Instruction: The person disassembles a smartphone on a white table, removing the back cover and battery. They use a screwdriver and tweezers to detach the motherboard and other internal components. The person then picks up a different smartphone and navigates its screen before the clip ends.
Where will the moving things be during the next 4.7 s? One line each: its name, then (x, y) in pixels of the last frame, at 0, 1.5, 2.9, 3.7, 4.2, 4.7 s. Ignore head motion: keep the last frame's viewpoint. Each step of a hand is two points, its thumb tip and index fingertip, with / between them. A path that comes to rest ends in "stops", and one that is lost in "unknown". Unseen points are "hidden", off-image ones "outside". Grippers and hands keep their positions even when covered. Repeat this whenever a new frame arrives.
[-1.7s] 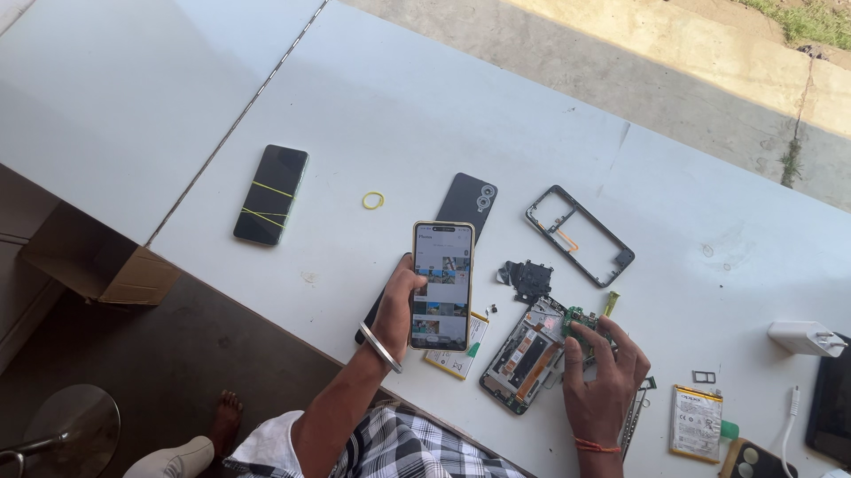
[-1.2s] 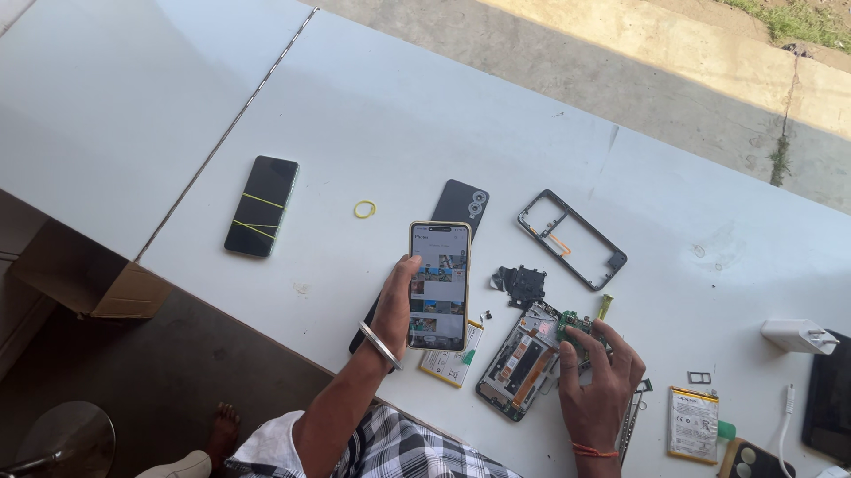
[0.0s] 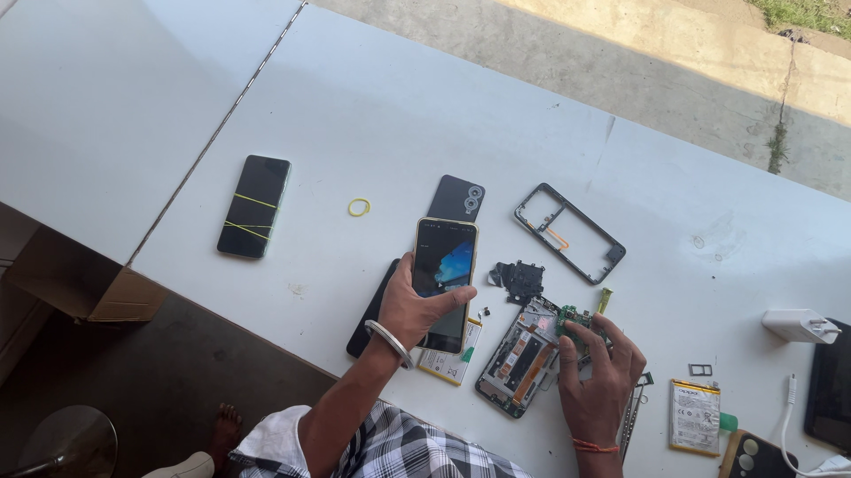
smartphone in a yellowish case: (443, 284) (443, 285) (444, 286) (450, 284) (460, 290) (451, 296)
left hand: (468, 295)/(435, 260) (413, 262)/(433, 267) (426, 276)/(436, 265) (417, 262)/(450, 244) (407, 247)/(477, 246) (406, 244)/(481, 244)

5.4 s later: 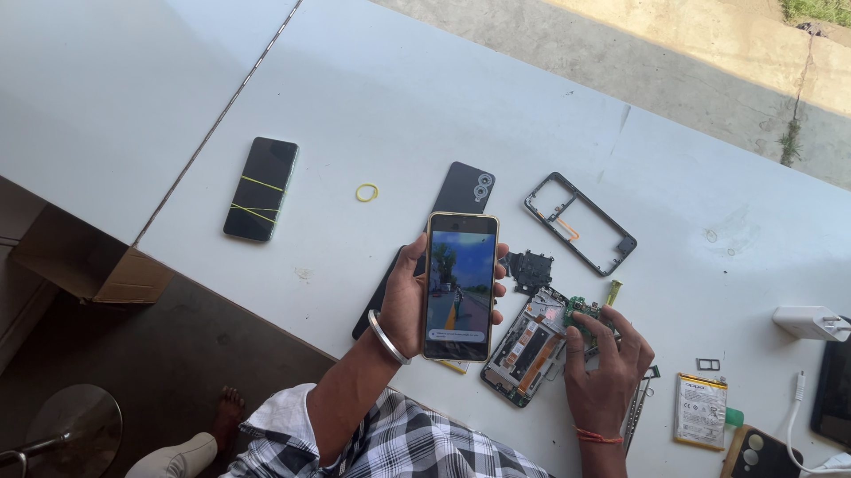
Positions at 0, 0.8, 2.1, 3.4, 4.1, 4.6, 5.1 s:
left hand: (420, 229)/(495, 236) (410, 220)/(483, 241) (428, 225)/(498, 242) (432, 226)/(505, 250) stops

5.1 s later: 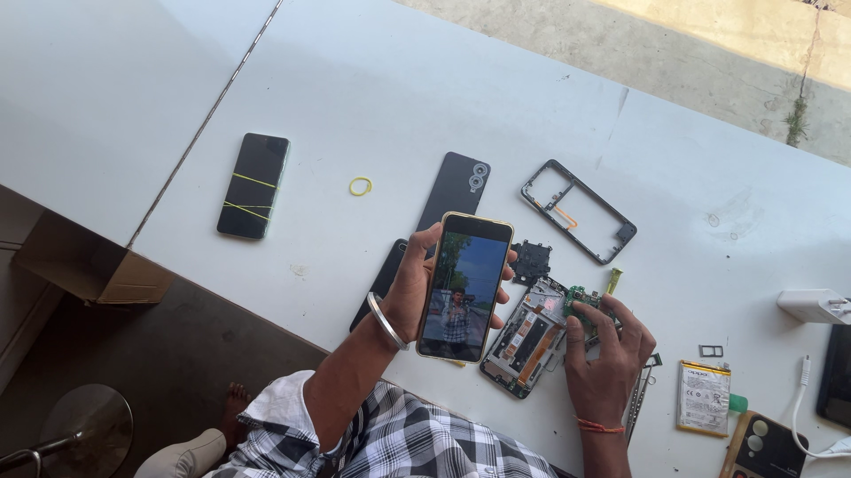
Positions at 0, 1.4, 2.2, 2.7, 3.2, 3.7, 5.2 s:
smartphone in a yellowish case: (464, 287) (463, 287) (465, 288) (469, 286) (441, 284) (391, 296) (196, 434)
left hand: (431, 220)/(505, 243) (431, 222)/(503, 239) (432, 223)/(505, 241) (436, 224)/(503, 241) (422, 273)/(469, 252) (400, 306)/(390, 266) (161, 468)/(184, 411)
right hand: (570, 321)/(578, 310) (570, 322)/(578, 311) (570, 322)/(578, 311) (570, 322)/(578, 311) (571, 321)/(579, 309) (573, 316)/(579, 302) (579, 305)/(584, 293)

